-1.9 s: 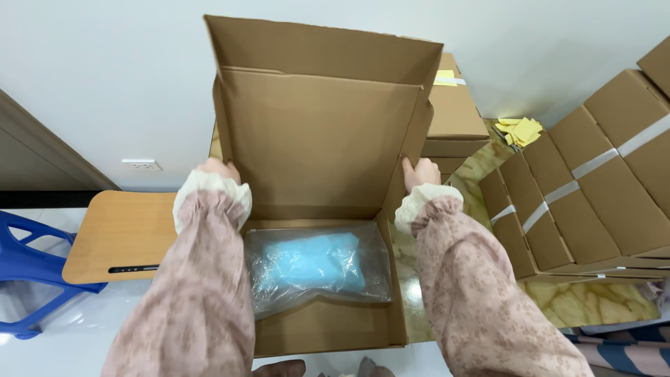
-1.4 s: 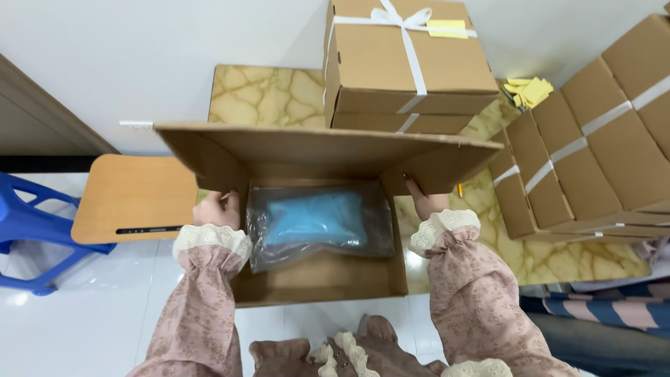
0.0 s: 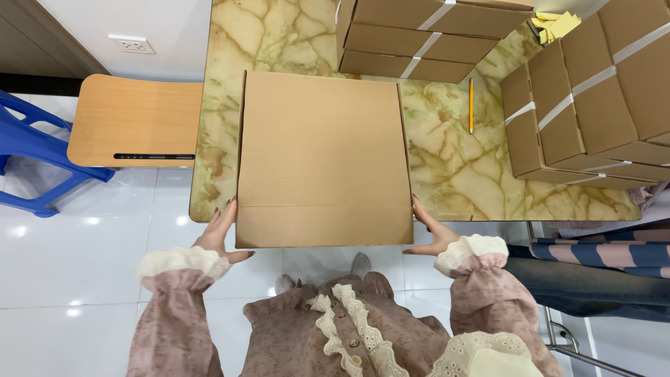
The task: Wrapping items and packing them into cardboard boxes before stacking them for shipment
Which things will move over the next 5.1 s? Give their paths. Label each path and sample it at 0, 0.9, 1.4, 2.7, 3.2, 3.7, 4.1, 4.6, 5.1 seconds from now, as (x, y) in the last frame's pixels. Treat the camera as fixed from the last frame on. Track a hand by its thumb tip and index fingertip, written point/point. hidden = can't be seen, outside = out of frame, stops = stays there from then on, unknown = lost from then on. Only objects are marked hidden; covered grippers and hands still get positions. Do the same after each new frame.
plain cardboard mailer box: (323, 162) (329, 153) (333, 102) (334, 74) (334, 72) (352, 86) (323, 145) (274, 139) (258, 113)
left hand: (251, 256)/(235, 202) (265, 172)/(224, 135) (208, 77)/(205, 73) (235, 45)/(231, 19) (316, 28)/(311, 7) (267, 51)/(251, 31) (242, 158)/(213, 124) (256, 196)/(227, 161) (248, 177)/(221, 122)
right hand: (411, 252)/(414, 198) (429, 169)/(429, 153) (467, 110)/(459, 91) (458, 34)/(441, 21) (352, 27)/(348, 4) (431, 49)/(450, 21) (413, 161)/(462, 106) (331, 200)/(339, 158) (303, 178)/(309, 126)

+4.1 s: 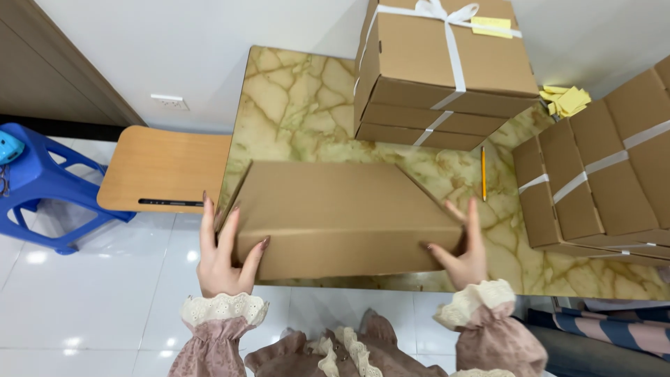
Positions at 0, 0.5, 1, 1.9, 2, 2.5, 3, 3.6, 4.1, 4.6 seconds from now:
plain cardboard mailer box: (337, 220) (286, 203) (268, 174) (279, 98) (278, 94) (288, 76) (287, 73) (289, 84) stops
left hand: (261, 240)/(237, 211) (269, 263)/(245, 227) (263, 241)/(243, 189) (270, 165)/(255, 119) (272, 161)/(256, 115) (276, 138)/(264, 93) (277, 136)/(265, 90) (317, 162)/(309, 124) (375, 199)/(368, 173) (504, 186)/(483, 162)
right hand: (426, 244)/(473, 196) (342, 269)/(352, 226) (316, 243)/(325, 193) (317, 164)/(325, 123) (318, 159)/(327, 119) (320, 139)/(332, 102) (322, 138)/(334, 102) (364, 193)/(379, 168) (429, 215)/(451, 195) (555, 187)/(567, 162)

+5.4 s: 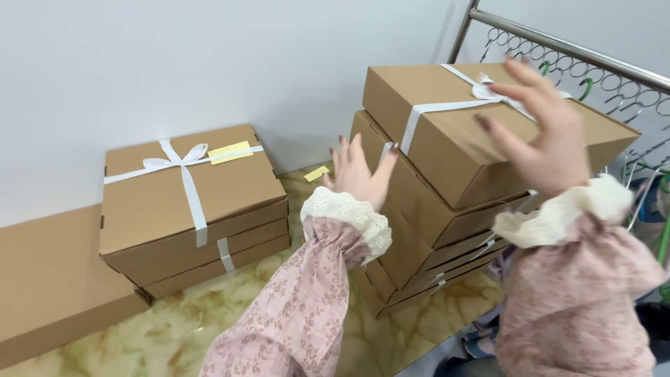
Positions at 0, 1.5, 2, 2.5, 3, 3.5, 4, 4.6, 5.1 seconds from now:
cardboard box with white ribbon bow: (482, 120) (484, 120) (516, 146) (425, 235) (321, 360) outside (247, 352) (236, 340) (279, 271)
left hand: (393, 149)/(355, 135) (533, 135)/(446, 126) (530, 221)/(413, 174) outside/(225, 333) outside outside outside (159, 365)/(119, 376) (201, 223)/(188, 211)
right hand: (481, 120)/(486, 88) (614, 99)/(578, 110) unknown

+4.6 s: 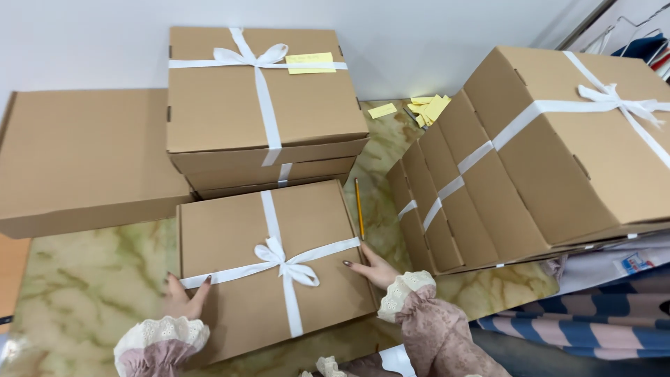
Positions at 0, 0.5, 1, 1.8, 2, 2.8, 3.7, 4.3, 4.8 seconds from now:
yellow paper note: hidden hidden hidden (447, 119) (447, 119) (447, 119) (448, 122) (455, 105) (392, 82)
left hand: (209, 277)/(169, 275) (280, 148)/(268, 129) (326, 104)/(310, 79) (327, 92)/(311, 72) (327, 93)/(311, 71) (327, 97)/(311, 75) (326, 96)/(314, 75) (327, 97)/(314, 77) (324, 123)/(319, 113)
right hand: (348, 262)/(354, 239) (385, 175)/(381, 166) (382, 108)/(383, 104) (419, 109)/(430, 116) (421, 108)/(433, 117) (422, 114)/(426, 124) (425, 122)/(431, 127) (431, 102)/(435, 111) (388, 113)/(384, 104)

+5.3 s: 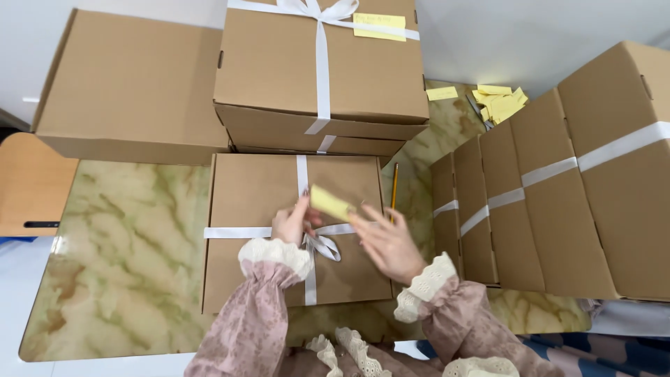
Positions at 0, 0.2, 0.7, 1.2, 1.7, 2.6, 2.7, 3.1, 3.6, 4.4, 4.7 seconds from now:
yellow paper note: (333, 204) (324, 231) (332, 230) (347, 208) (354, 207) (342, 209) stops
yellow pencil: (394, 192) (394, 192) (394, 192) (400, 192) (441, 210) (378, 188) (377, 190) (374, 201) (374, 195) (366, 198) (368, 195)
left hand: (307, 191)/(320, 212) (312, 222)/(313, 230) (319, 228)/(317, 233) (335, 214)/(326, 199) (339, 234)/(336, 214) (333, 242)/(336, 217) stops
right hand: (362, 237)/(350, 223) (350, 257)/(340, 246) (396, 199)/(406, 192) (394, 205)/(398, 206) (419, 200)/(426, 205) (344, 180)/(342, 196) (346, 180)/(338, 192) (334, 190)/(334, 191) (333, 188)/(334, 198) (329, 193)/(336, 204) (329, 193)/(336, 204)

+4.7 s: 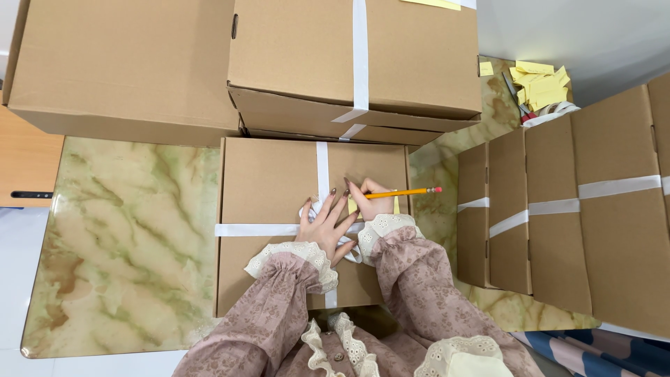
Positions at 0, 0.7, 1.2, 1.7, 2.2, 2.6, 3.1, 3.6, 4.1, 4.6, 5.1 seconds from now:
yellow pencil: (398, 194) (398, 195) (401, 195) (400, 194) (402, 194) (403, 194) (405, 196) (418, 191) (407, 196) stops
right hand: (350, 185)/(357, 197) (352, 184)/(360, 198) (354, 183)/(362, 198) (354, 183)/(361, 200) (357, 182)/(364, 200) (359, 183)/(364, 200) (362, 182)/(366, 199) (368, 178)/(371, 196) (359, 183)/(367, 198) stops

